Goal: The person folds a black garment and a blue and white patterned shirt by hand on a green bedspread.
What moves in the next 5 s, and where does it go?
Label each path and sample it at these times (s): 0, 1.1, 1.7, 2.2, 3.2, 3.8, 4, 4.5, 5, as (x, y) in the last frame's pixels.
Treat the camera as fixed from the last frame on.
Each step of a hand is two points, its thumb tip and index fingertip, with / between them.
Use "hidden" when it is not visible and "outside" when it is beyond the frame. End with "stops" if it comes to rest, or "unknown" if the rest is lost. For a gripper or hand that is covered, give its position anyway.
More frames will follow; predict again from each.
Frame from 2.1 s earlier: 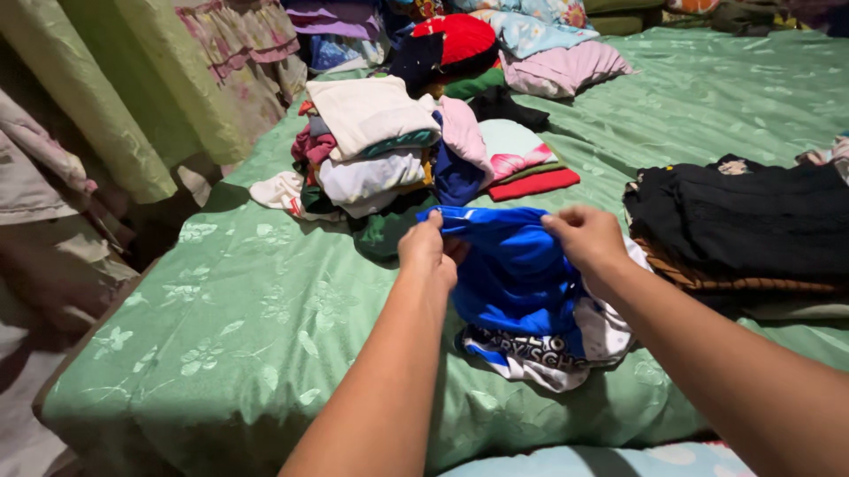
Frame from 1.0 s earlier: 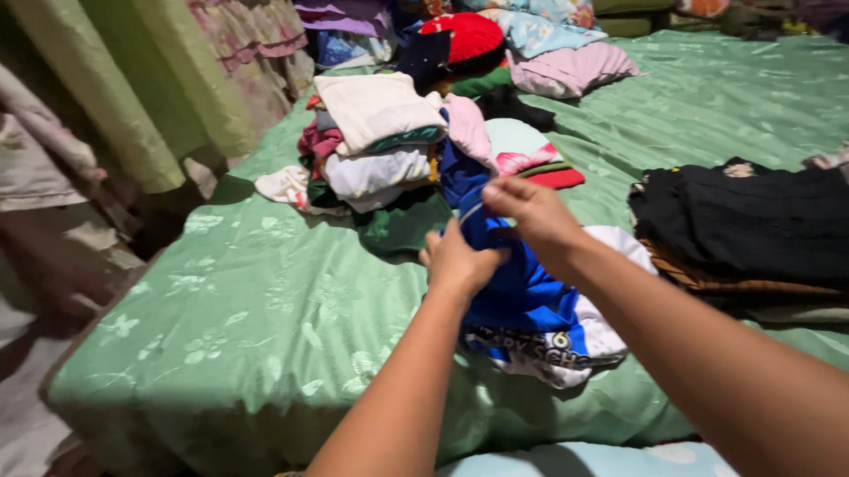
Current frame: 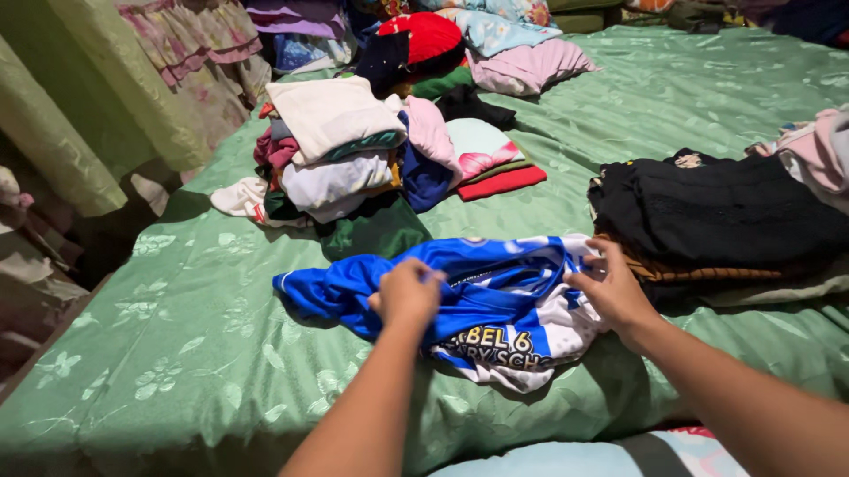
blue and white patterned shirt: (471, 302) (477, 306) (509, 227) (473, 258) (466, 258) (464, 250) (466, 260) (459, 260) (455, 269)
left hand: (444, 275)/(430, 274) (404, 289)/(391, 282) (385, 235)/(391, 223) (348, 290)/(346, 279) (398, 285)/(389, 285) (400, 247)/(366, 244) (448, 241)/(419, 245) (415, 249)/(429, 247) (369, 253)/(374, 264)
right hand: (568, 279)/(584, 246) (555, 261)/(555, 251) (596, 259)/(611, 246) (525, 299)/(532, 303) (530, 287)/(536, 270) (505, 232)/(498, 255) (503, 229)/(491, 254) (484, 252)/(490, 246) (476, 248)/(480, 261)

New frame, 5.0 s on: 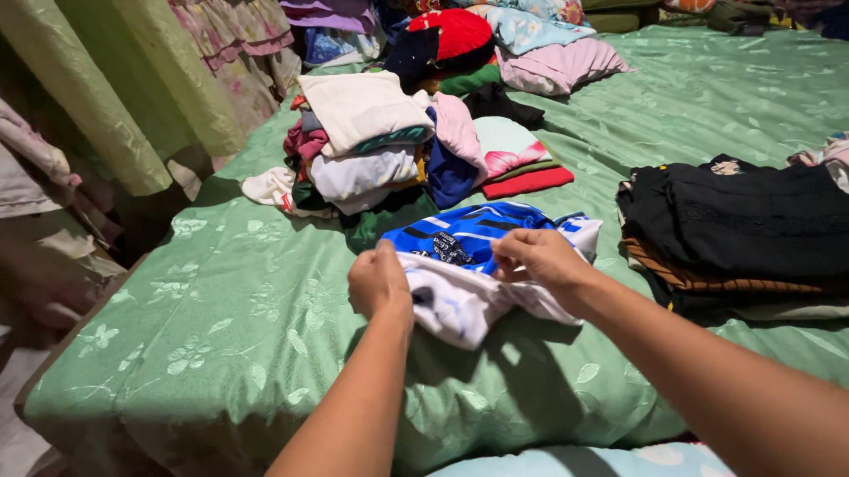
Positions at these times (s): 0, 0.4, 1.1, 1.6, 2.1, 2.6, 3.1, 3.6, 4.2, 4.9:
blue and white patterned shirt: (475, 268) (486, 272) (449, 287) (493, 281) (492, 287) (463, 294) (478, 288) (474, 306) (458, 291) (460, 304)
left hand: (389, 248)/(393, 259) (474, 290)/(442, 240) (375, 283)/(362, 278) (416, 298)/(399, 288) (431, 322)/(427, 295) (353, 310)/(354, 308) (361, 295)/(360, 291) (405, 301)/(372, 274) (335, 270)/(314, 264) (388, 296)/(358, 283)
right hand: (497, 247)/(500, 261) (553, 293)/(547, 273) (518, 306)/(523, 281) (683, 224)/(686, 215) (588, 300)/(586, 273) (561, 269)/(564, 270) (697, 233)/(708, 214) (554, 290)/(581, 259) (580, 265)/(590, 252) (540, 293)/(538, 264)

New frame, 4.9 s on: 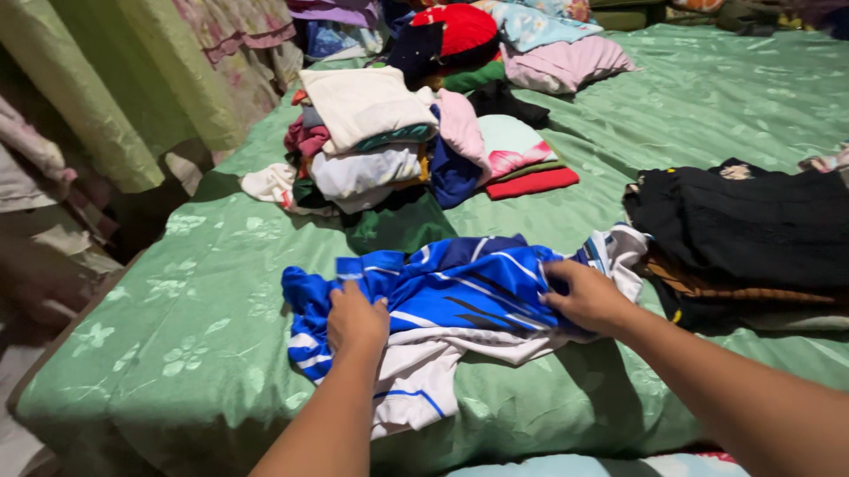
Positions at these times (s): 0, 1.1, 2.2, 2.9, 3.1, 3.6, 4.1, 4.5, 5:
blue and white patterned shirt: (458, 307) (460, 310) (459, 308) (467, 313) (465, 295) (463, 255) (470, 251) (464, 254) (457, 262)
left hand: (384, 298)/(353, 285) (351, 287)/(338, 285) (371, 296)/(348, 286) (355, 300)/(341, 286) (316, 268)/(303, 264) (355, 140)/(367, 145) (409, 262)/(380, 241) (383, 283)/(366, 268) (281, 268)/(269, 273)
right hand: (540, 298)/(539, 267) (605, 225)/(608, 223) (584, 228)/(583, 222) (584, 277)/(592, 252) (588, 223)/(598, 212) (589, 115)/(590, 122) (536, 267)/(553, 235) (551, 278)/(566, 248) (567, 292)/(583, 259)

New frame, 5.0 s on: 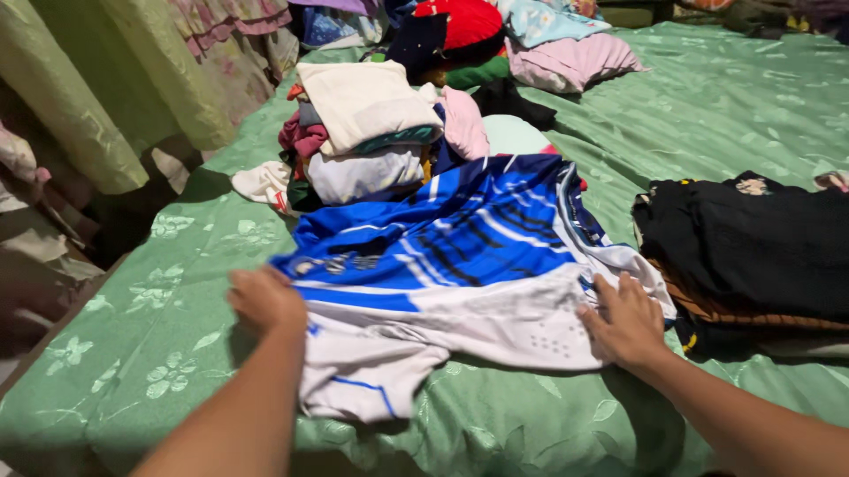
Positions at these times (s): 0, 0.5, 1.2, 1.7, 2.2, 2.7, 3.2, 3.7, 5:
left hand: (275, 276)/(261, 281) (357, 327)/(338, 310) (359, 340)/(348, 332) (354, 375)/(353, 342) (368, 322)/(367, 318) (333, 294)/(332, 292) (332, 269)/(345, 273) (339, 293)/(344, 279) (382, 349)/(365, 344)
right hand: (581, 311)/(599, 275) (618, 312)/(627, 289) (716, 278)/(721, 269) (524, 341)/(531, 310) (433, 368)/(433, 296) (425, 274)/(426, 294) (405, 279)/(407, 295) (413, 270)/(412, 280) (452, 344)/(439, 321)

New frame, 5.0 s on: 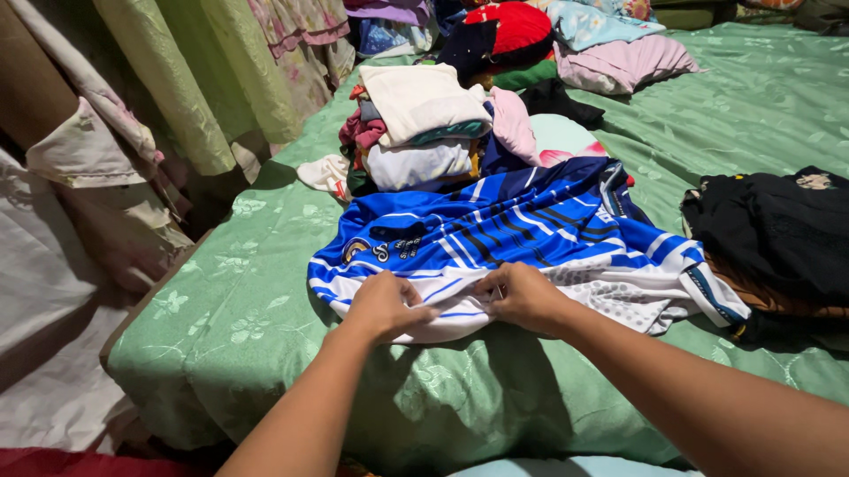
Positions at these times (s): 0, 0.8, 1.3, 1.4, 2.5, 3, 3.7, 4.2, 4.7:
blue and white patterned shirt: (511, 249) (509, 250) (498, 240) (500, 238) (514, 251) (510, 271) (511, 289) (515, 299) (517, 299)
left hand: (427, 313)/(412, 309) (407, 315)/(405, 290) (345, 279)/(336, 257) (328, 269)/(319, 249) (329, 262)/(339, 264) (403, 309)/(408, 288) (411, 290)/(410, 261) (404, 303)/(406, 306) (408, 271)/(385, 216)
right hand: (491, 312)/(479, 292) (555, 312)/(550, 281) (693, 296)/(707, 261) (688, 293)/(709, 279) (739, 284)/(750, 273) (645, 305)/(642, 282) (642, 287)/(634, 259) (666, 327)/(648, 324) (622, 228)/(631, 201)

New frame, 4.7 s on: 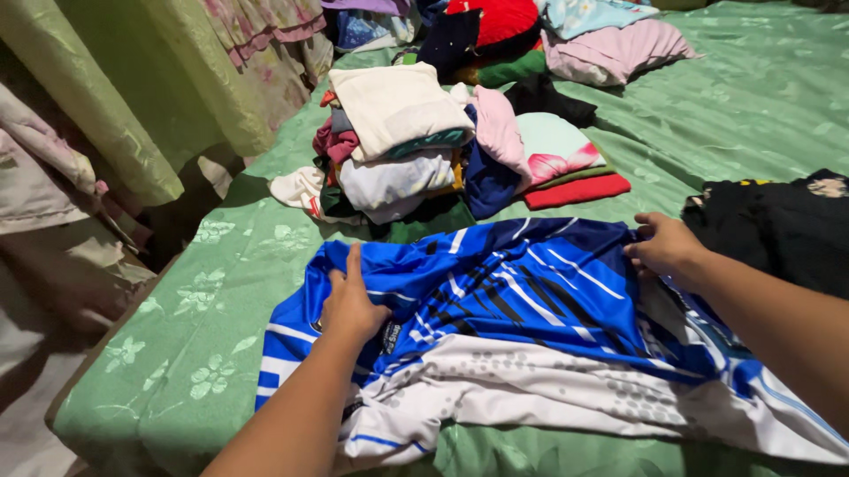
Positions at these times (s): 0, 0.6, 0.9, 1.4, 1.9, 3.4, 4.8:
blue and white patterned shirt: (511, 338) (508, 307) (508, 321) (502, 326) (515, 294) (504, 271) (520, 304)
left hand: (385, 315)/(357, 252) (318, 203)/(303, 203) (323, 231)/(311, 230) (365, 241)/(356, 246) (332, 197)/(335, 193) (406, 317)/(375, 284) (374, 336)/(366, 345)
right hand: (625, 250)/(633, 217) (675, 187)/(682, 198) (639, 233)/(662, 228) (614, 260)/(628, 262) (693, 163)/(692, 164) (618, 315)/(629, 279) (704, 373)/(698, 360)

